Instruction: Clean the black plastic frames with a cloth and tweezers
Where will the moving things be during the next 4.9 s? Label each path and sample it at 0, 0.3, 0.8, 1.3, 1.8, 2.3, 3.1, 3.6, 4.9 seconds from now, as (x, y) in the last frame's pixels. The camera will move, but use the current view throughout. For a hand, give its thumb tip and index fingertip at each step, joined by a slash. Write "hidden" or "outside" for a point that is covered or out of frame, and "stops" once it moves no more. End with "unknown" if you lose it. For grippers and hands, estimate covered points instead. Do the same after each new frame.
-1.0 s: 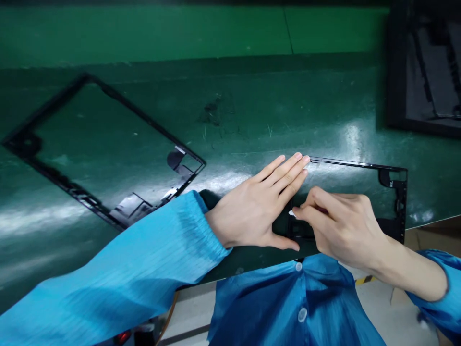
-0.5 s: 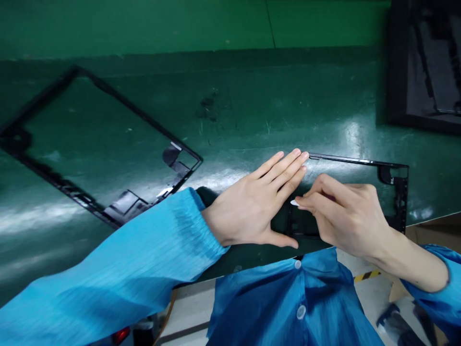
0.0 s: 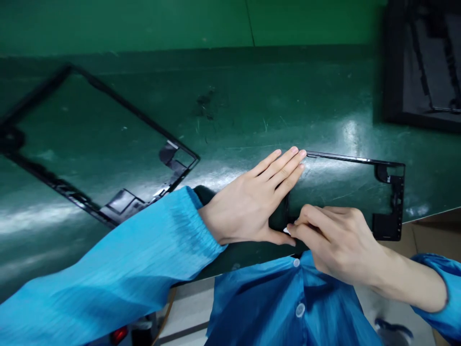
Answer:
black plastic frame: (344, 196) (345, 197) (344, 196) (345, 197) (346, 197) (346, 196) (346, 199) (350, 208) (332, 175)
small white cloth: (287, 230) (286, 223) (286, 219) (286, 221) (289, 224) (289, 222) (339, 212) (361, 203) (306, 211)
left hand: (299, 242)/(307, 168) (300, 245)/(308, 167) (300, 244)/(307, 167) (300, 249)/(306, 166) (301, 252)/(308, 168) (300, 250)/(309, 166) (298, 249)/(306, 168) (297, 252)/(305, 187) (298, 175)/(293, 128)
right hand: (303, 224)/(302, 236) (301, 219)/(299, 229) (299, 222)/(300, 233) (303, 217)/(297, 227) (310, 216)/(300, 228) (311, 216)/(300, 224) (352, 214)/(343, 218) (365, 209)/(359, 208) (321, 208)/(313, 211)

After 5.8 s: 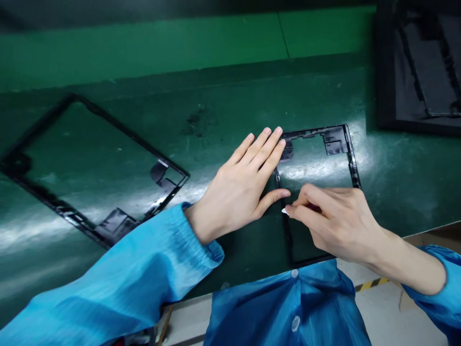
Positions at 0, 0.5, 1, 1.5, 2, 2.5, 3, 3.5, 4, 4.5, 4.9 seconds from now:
small white cloth: (285, 210) (286, 213) (287, 228) (282, 209) (283, 207) (282, 206) (284, 216) (285, 225) (285, 248) (286, 264) (284, 239)
left hand: (291, 194)/(290, 143) (291, 195)/(290, 144) (291, 190)/(293, 144) (287, 184)/(294, 146) (289, 185)/(294, 146) (288, 185)/(295, 145) (288, 185)/(295, 146) (289, 185)/(295, 146) (288, 184)/(298, 146) (288, 183)/(298, 145) (288, 185)/(302, 147)
right hand: (297, 204)/(301, 218) (297, 202)/(304, 217) (302, 219)/(306, 232) (293, 198)/(302, 213) (297, 199)/(300, 214) (293, 201)/(301, 215) (292, 209)/(299, 218) (293, 220)/(301, 229) (294, 247)/(299, 255) (298, 267)/(305, 279) (295, 235)/(300, 246)

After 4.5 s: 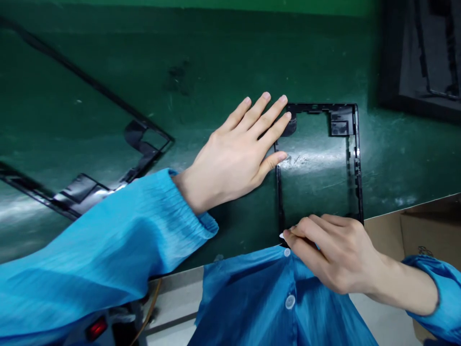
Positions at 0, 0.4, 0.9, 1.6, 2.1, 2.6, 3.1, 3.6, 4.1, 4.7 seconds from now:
black plastic frame: (319, 171) (318, 170) (318, 170) (318, 173) (319, 174) (311, 198) (315, 233) stops
small white cloth: (282, 235) (281, 210) (282, 218) (282, 233) (278, 237) (264, 226) (249, 214) (236, 221) (235, 220) (243, 217)
left hand: (287, 155)/(300, 115) (287, 157)/(304, 117) (287, 157)/(302, 116) (288, 158)/(304, 117) (287, 159)/(303, 118) (248, 261)/(272, 245) (281, 290)/(266, 266) (286, 298)/(263, 272) (281, 296)/(260, 273) (281, 299)/(260, 271)
right hand: (295, 237)/(300, 249) (294, 206)/(297, 218) (292, 217)/(297, 230) (295, 227)/(299, 242) (291, 235)/(297, 248) (265, 205)/(263, 215) (252, 203)/(256, 209) (245, 212)/(253, 218) (246, 210)/(254, 218) (251, 207)/(254, 215)

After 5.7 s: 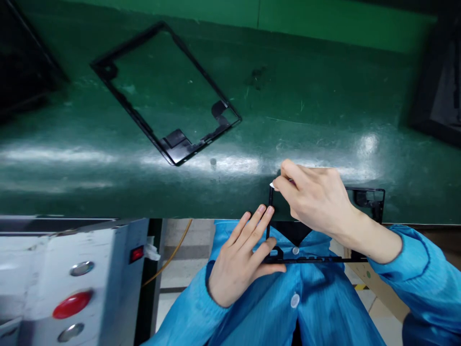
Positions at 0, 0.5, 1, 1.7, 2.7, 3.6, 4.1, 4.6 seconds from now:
small white cloth: (273, 185) (283, 187) (273, 185) (281, 185) (277, 187) (290, 177) (289, 177) (306, 187)
right hand: (284, 179)/(285, 188) (297, 178)/(293, 187) (283, 177)/(285, 186) (287, 177)/(290, 185) (286, 178)/(285, 187) (302, 171)/(291, 172) (301, 170)/(291, 171) (315, 180)/(310, 184)

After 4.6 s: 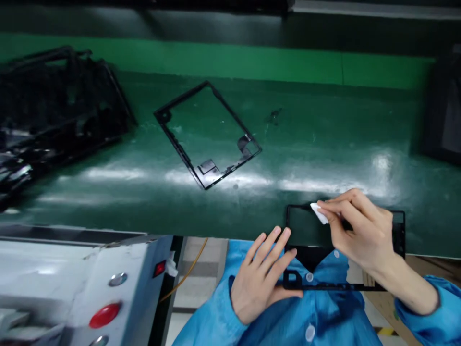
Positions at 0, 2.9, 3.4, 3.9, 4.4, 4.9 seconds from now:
black plastic frame: (345, 249) (350, 250) (347, 263) (347, 264) (346, 267) (346, 272)
small white cloth: (319, 212) hidden (307, 203) (301, 204) (306, 203) (305, 205)
left hand: (306, 295)/(294, 249) (309, 258)/(324, 246) (304, 261)/(317, 249) (313, 256)/(311, 235) (311, 255)/(310, 235) (307, 254)/(311, 234)

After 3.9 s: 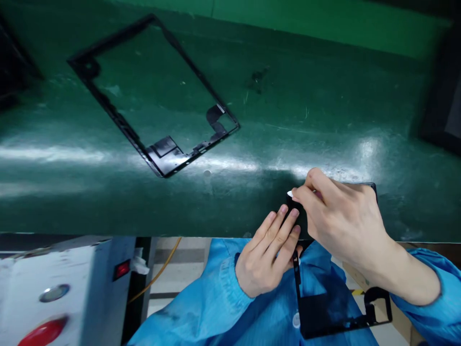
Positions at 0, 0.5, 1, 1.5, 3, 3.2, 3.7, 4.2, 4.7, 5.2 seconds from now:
black plastic frame: (337, 258) (336, 260) (336, 267) (337, 269) (334, 267) (333, 267) (335, 267) (335, 274) (333, 268) (330, 264)
small white cloth: (290, 194) (296, 193) (294, 195) (294, 196) (298, 195) (298, 197) (302, 198) (295, 203) (298, 200) (300, 202)
left hand: (302, 249)/(300, 227) (300, 248)/(299, 227) (295, 248)/(300, 226) (293, 246)/(299, 225) (290, 246)/(301, 226) (289, 246)/(300, 226) (288, 245)/(299, 225) (294, 268)/(303, 251) (295, 264)/(303, 247) (293, 264)/(305, 246)
right hand: (309, 189)/(308, 205) (316, 188)/(312, 201) (320, 190)/(313, 202) (312, 191)/(311, 204) (320, 189)/(313, 198) (319, 190)/(314, 200) (318, 190)/(314, 202) (313, 196)/(313, 209) (315, 196)/(316, 211) (317, 196)/(314, 207)

